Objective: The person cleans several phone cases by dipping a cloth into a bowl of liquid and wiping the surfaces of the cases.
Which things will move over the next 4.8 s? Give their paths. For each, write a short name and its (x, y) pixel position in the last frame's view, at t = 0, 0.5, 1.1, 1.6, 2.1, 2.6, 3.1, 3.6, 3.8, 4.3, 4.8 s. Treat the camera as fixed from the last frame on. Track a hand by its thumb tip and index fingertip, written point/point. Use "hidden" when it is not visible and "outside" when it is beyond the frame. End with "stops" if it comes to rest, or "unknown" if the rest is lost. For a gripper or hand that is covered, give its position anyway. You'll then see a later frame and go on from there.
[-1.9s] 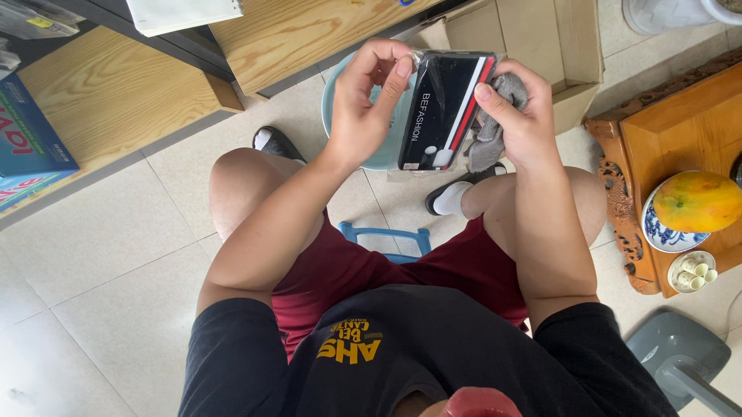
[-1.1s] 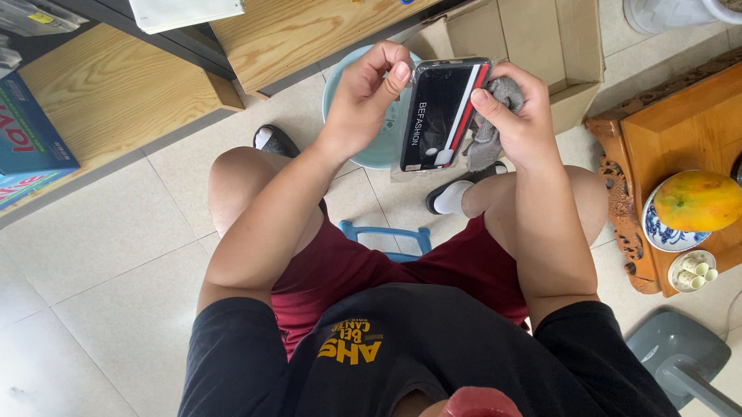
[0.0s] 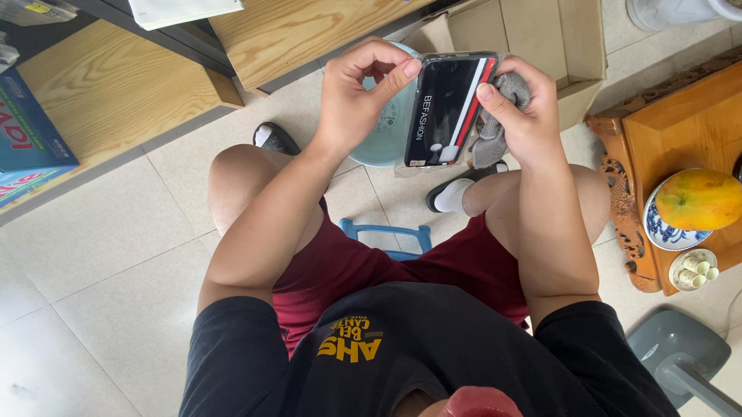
black striped phone case in clear plastic wrap: (448, 109) (447, 111) (448, 113) (447, 112) (426, 103) (428, 110) (420, 101) (448, 62) (448, 56) (414, 85) (375, 58)
gray cloth: (497, 118) (498, 118) (499, 119) (499, 119) (498, 106) (506, 97) (486, 107) (484, 111) (483, 111) (486, 106) (467, 115)
left hand: (417, 66)/(412, 72) (413, 61)/(407, 73) (411, 59)/(400, 66) (408, 57)/(394, 17) (435, 70)/(424, 67) (445, 76)/(412, 87) (428, 61)/(417, 58) (444, 76)/(442, 53) (443, 79)/(439, 60) (379, 19)/(453, 43) outside/(402, 24)
right hand: (479, 85)/(486, 85) (479, 86)/(485, 84) (477, 90)/(489, 89) (476, 90)/(488, 89) (494, 68)/(489, 61) (498, 56)/(500, 70) (468, 71)/(469, 74) (467, 70)/(475, 75) (469, 68)/(478, 74) (452, 90)/(449, 95) (464, 69)/(475, 85)

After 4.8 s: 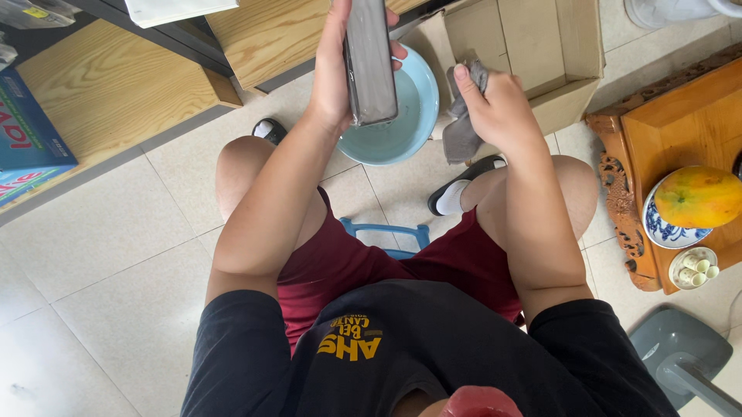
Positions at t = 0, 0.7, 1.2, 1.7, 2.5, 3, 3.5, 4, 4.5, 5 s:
black striped phone case in clear plastic wrap: (370, 56) (357, 52) (415, 35) (434, 69) (394, 58) (362, 50) (374, 59) (380, 60) (428, 40) (425, 41)
gray cloth: (464, 114) (427, 90) (374, 144) (422, 83) (504, 48) (488, 61) (437, 112) (435, 119) (465, 97) (459, 99)
left hand: outside/(397, 22) outside/(373, 21) (404, 34)/(440, 45) (429, 79)/(463, 67) (355, 9)/(429, 18) (305, 1)/(383, 2) (314, 8)/(407, 15) (323, 8)/(414, 14) (423, 44)/(415, 37) (413, 38)/(412, 42)
right hand: (460, 67)/(472, 83) (413, 103)/(416, 56) (368, 155)/(363, 111) (406, 86)/(425, 26) (541, 47)/(531, 11) (502, 52)/(493, 24) (396, 121)/(421, 103) (407, 103)/(419, 113) (451, 64)/(457, 81) (453, 62)/(457, 82)

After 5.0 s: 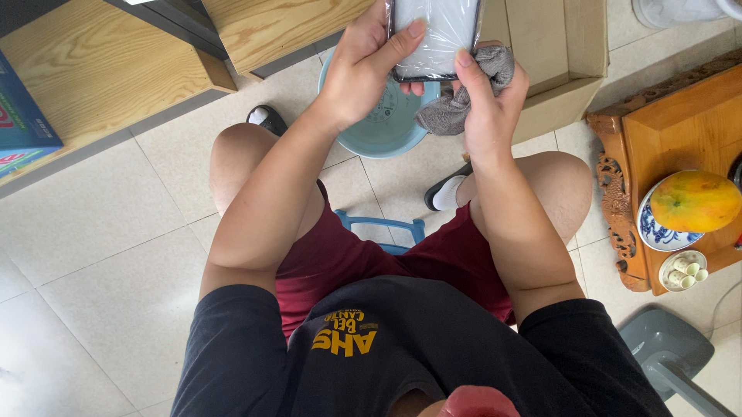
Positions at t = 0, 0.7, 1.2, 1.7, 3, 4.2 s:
black striped phone case in clear plastic wrap: (435, 29) (434, 33) (437, 39) (414, 51) (427, 51) (426, 30)
gray cloth: (466, 93) (465, 93) (462, 97) (444, 120) (435, 87) (405, 110)
left hand: (423, 26)/(421, 30) (417, 19)/(405, 38) (412, 16)/(417, 46) (388, 4)/(437, 10) (418, 69)/(445, 50) (399, 40)/(429, 47)
right hand: (462, 53)/(464, 74) (452, 57)/(461, 82) (452, 53)/(467, 91) (442, 68)/(443, 66) (418, 91)/(443, 32) (398, 125)/(408, 63)

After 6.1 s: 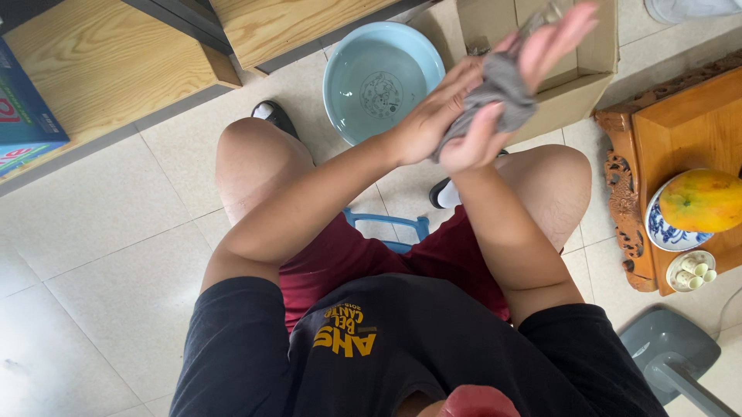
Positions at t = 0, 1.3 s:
black striped phone case in clear plastic wrap: (516, 49) (435, 42)
gray cloth: (493, 98) (426, 118)
left hand: (478, 86)/(497, 44) (441, 22)/(422, 18)
right hand: (501, 101)/(557, 54) (438, 104)/(457, 45)

